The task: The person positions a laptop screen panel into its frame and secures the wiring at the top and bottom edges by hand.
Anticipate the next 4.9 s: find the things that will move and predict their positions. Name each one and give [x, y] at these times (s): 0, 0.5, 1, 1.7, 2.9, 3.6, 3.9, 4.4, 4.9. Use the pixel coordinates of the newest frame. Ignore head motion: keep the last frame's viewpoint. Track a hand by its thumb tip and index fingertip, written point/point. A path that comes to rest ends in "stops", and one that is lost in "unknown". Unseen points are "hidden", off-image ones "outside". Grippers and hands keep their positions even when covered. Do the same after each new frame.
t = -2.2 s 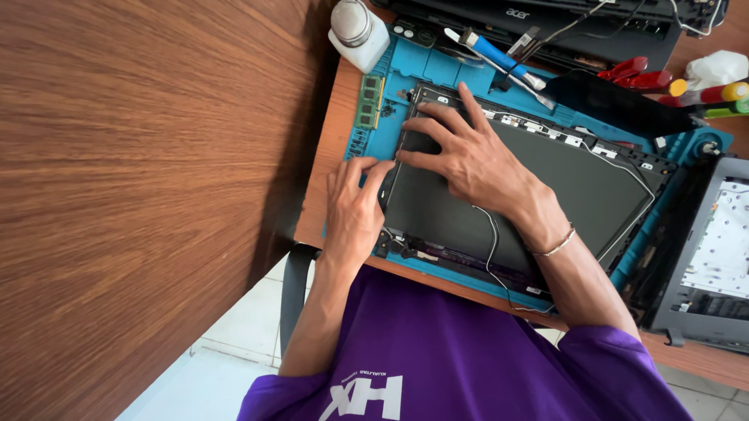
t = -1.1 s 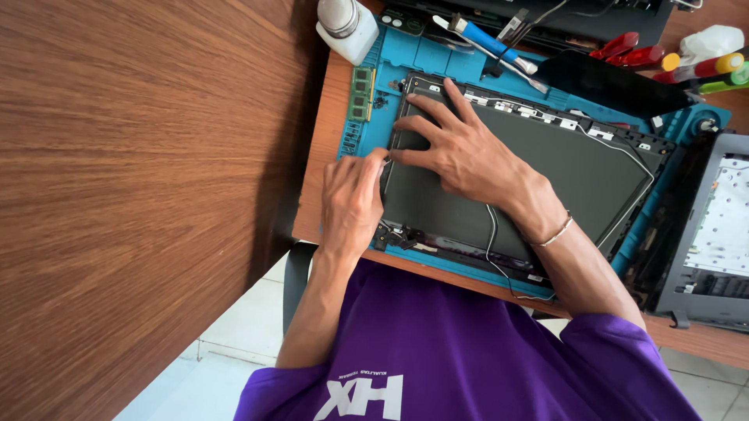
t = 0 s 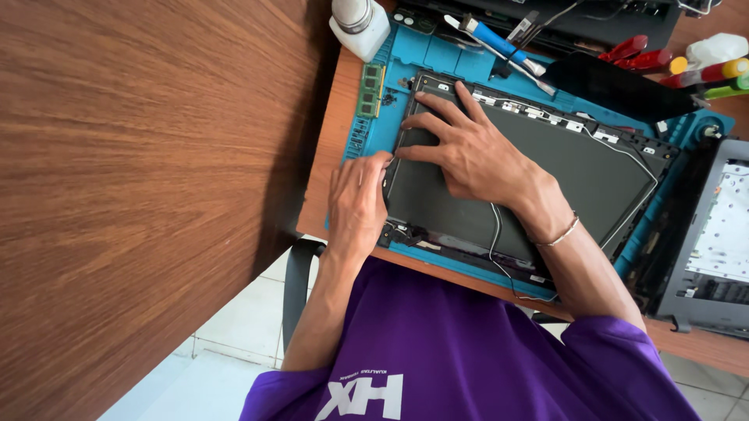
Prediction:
left hand: [384, 170]/[388, 154] [388, 172]/[391, 161] [384, 177]/[392, 160] [377, 181]/[385, 165] [381, 196]/[384, 181] [387, 196]/[387, 183] [386, 204]/[389, 188] [384, 212]/[380, 196] [380, 214]/[379, 202]
right hand: [449, 167]/[401, 156] [450, 169]/[396, 161] [452, 174]/[396, 161] [447, 178]/[398, 164] [445, 186]/[394, 175] [448, 190]/[401, 182] [447, 198]/[396, 184] [448, 203]/[395, 189] [447, 199]/[396, 191]

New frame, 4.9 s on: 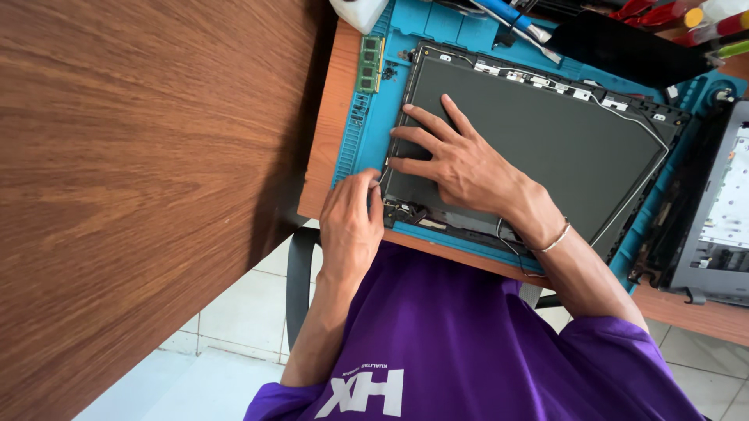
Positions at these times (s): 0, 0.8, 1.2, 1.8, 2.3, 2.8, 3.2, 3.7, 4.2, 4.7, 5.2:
left hand: [376, 187]/[375, 174] [380, 198]/[383, 176] [377, 195]/[375, 182] [377, 201]/[379, 184] [378, 199]/[378, 188] [380, 198]/[384, 189] [379, 210]/[383, 188] [376, 197]/[373, 189] [375, 199]/[372, 193] [381, 202]/[374, 186] [378, 215]/[374, 201]
right hand: [443, 172]/[391, 164] [440, 176]/[388, 166] [436, 181]/[390, 169] [432, 196]/[394, 176] [432, 208]/[389, 181] [432, 201]/[393, 181] [435, 200]/[392, 181] [436, 201]/[389, 182] [434, 198]/[387, 181] [432, 206]/[389, 191] [436, 201]/[390, 191]

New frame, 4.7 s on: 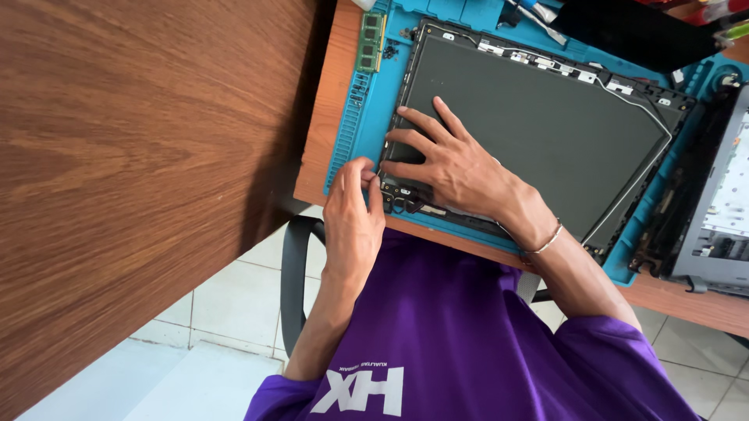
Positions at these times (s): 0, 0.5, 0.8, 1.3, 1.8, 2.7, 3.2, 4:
left hand: [376, 181]/[369, 164] [373, 194]/[369, 178] [377, 196]/[380, 182] [382, 197]/[386, 189] [375, 198]/[385, 189] [372, 203]/[382, 190] [377, 200]/[379, 191] [360, 198]/[374, 187]
right hand: [429, 188]/[385, 170] [433, 182]/[386, 170] [432, 181]/[385, 169] [426, 179]/[386, 168] [423, 182]/[389, 170] [433, 182]/[394, 171] [421, 218]/[419, 207] [414, 214]/[402, 204]

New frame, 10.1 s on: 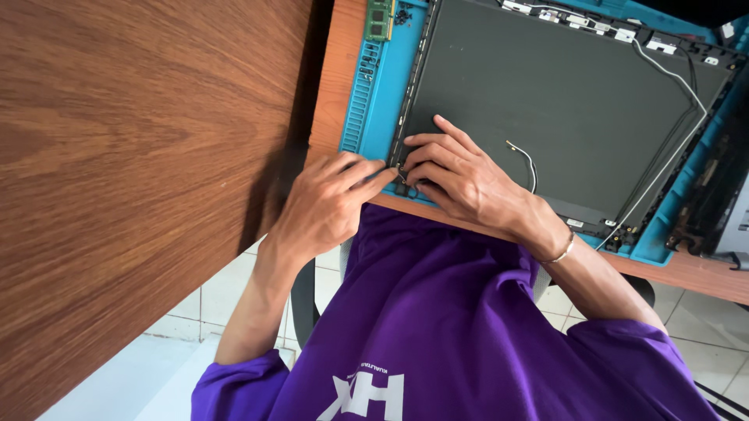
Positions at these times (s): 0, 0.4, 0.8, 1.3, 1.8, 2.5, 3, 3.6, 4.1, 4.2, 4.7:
thin white antenna wire: [403, 177] [405, 180] [412, 180] [415, 182] [418, 183] [422, 181] [420, 178] [426, 184] [433, 183] [429, 181] [426, 178]
left hand: [364, 188]/[389, 169] [363, 187]/[391, 168] [367, 192]/[396, 172] [371, 195]/[398, 176] [371, 195]/[400, 178] [380, 200]/[399, 177] [380, 201]/[407, 177] [409, 201]/[413, 177] [413, 183]/[421, 177] [405, 181]/[420, 177] [400, 178]/[417, 172]
right hand: [419, 190]/[411, 181] [426, 191]/[418, 182] [428, 191]/[428, 177] [432, 186]/[430, 178] [439, 176]/[437, 164] [441, 209]/[436, 198] [433, 196]/[431, 178] [447, 190]/[441, 175] [448, 194]/[445, 180] [445, 195]/[439, 183] [444, 195]/[437, 180]

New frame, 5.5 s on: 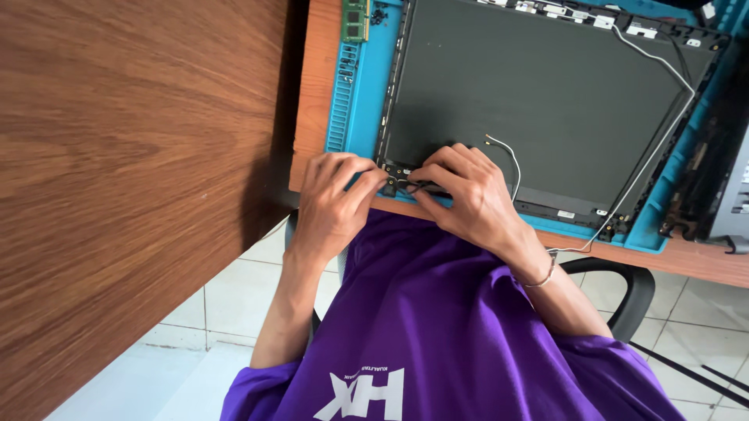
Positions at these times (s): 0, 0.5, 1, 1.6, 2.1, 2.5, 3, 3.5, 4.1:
thin white antenna wire: [400, 181] [398, 177] [407, 176] [408, 180] [413, 180] [418, 181] stops
laptop screen panel: [538, 108] [538, 108] [538, 108] [538, 108] [538, 108] [546, 105] [548, 111] [550, 109] [557, 113]
left hand: [382, 181]/[383, 175] [377, 186]/[387, 172] [389, 192]/[390, 175] [390, 189]/[395, 176] [399, 184]/[398, 174] [406, 180]/[401, 173] [406, 178]/[402, 174] [412, 174]/[407, 162] [389, 173]/[398, 167]
right hand: [416, 189]/[416, 175] [408, 183]/[411, 175] [429, 184]/[427, 167] [429, 175]/[426, 162] [457, 168]/[453, 151] [485, 180]/[485, 160] [546, 180]/[524, 165] [528, 190]/[539, 168] [479, 192]/[488, 161]

